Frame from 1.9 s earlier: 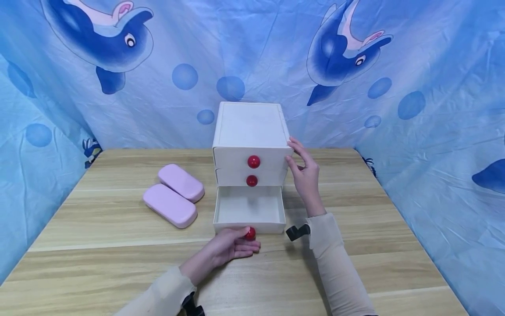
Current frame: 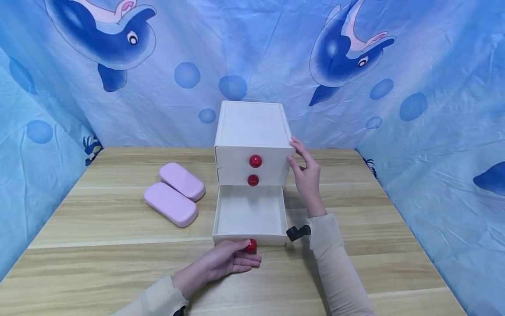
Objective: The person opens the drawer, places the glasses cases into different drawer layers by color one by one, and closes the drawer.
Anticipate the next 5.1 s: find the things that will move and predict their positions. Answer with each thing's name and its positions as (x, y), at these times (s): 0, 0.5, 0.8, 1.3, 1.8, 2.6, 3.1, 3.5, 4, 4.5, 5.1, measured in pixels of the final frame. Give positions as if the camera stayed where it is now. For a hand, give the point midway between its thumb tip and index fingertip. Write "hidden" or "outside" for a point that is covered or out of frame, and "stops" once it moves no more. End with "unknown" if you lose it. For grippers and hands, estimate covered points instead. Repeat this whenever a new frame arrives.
left hand: (249, 247) (250, 248) (250, 248) (250, 252) (247, 258) (225, 243) (202, 218) (194, 215) (184, 206) (168, 193) (164, 186)

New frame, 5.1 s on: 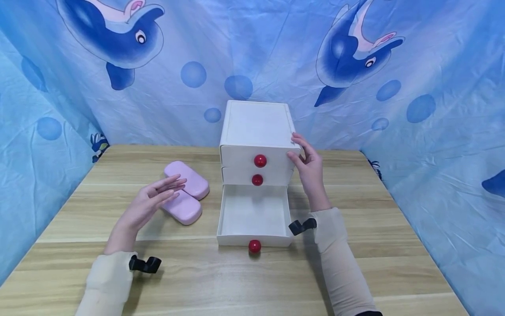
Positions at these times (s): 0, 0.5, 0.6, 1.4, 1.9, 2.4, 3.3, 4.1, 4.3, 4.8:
left hand: (170, 185) (157, 185) (154, 185) (148, 189) (148, 191) (146, 194) (143, 199) (148, 204) stops

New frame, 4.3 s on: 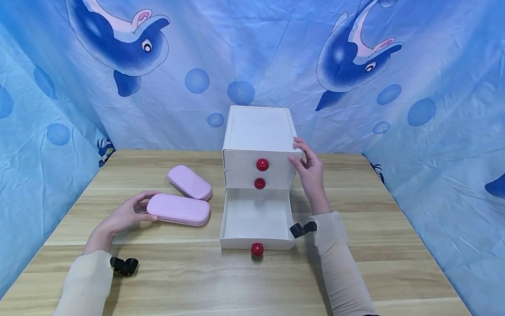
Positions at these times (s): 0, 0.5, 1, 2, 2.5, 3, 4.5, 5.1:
pink glasses case: (178, 209) (179, 210) (181, 212) (181, 214) (183, 206) (203, 209) (240, 202) (250, 204)
left hand: (152, 206) (153, 206) (158, 212) (159, 215) (159, 210) (180, 212) (222, 203) (235, 207)

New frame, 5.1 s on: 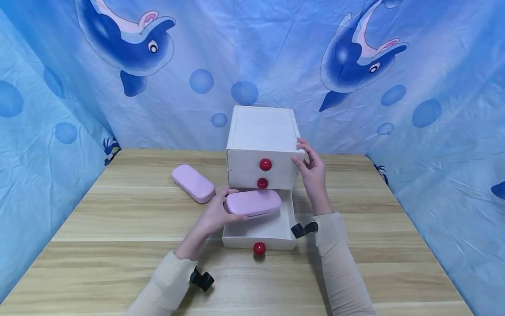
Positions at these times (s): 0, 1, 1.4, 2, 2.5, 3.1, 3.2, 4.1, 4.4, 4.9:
pink glasses case: (253, 204) (256, 203) (258, 202) (261, 200) stops
left hand: (237, 206) (241, 206) (241, 205) (243, 204) (241, 203) (240, 200) (238, 198) (238, 200) (234, 202) (208, 196)

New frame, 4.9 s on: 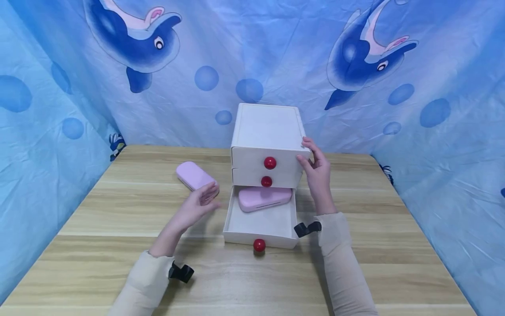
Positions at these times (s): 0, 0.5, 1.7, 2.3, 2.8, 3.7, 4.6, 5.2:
pink glasses case: (197, 179) (197, 179) (198, 181) (197, 180) (196, 181) (196, 179) (191, 184) (189, 189)
left hand: (212, 194) (188, 190) (174, 171) (167, 180) (172, 185) (179, 184) (176, 187) (175, 192)

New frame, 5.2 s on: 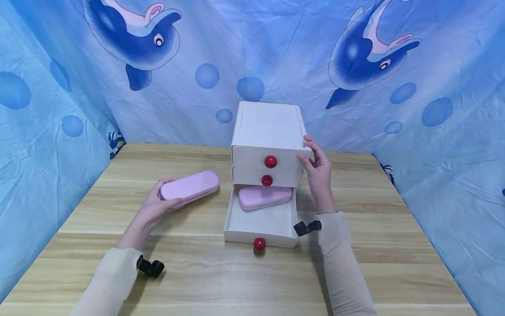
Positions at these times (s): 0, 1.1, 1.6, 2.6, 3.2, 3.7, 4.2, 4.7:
pink glasses case: (189, 188) (216, 198) (232, 203) (248, 208) (253, 210) (255, 211) (262, 213) (263, 213)
left hand: (175, 191) (199, 201) (214, 204) (230, 209) (240, 208) (239, 207) (242, 211) (241, 213)

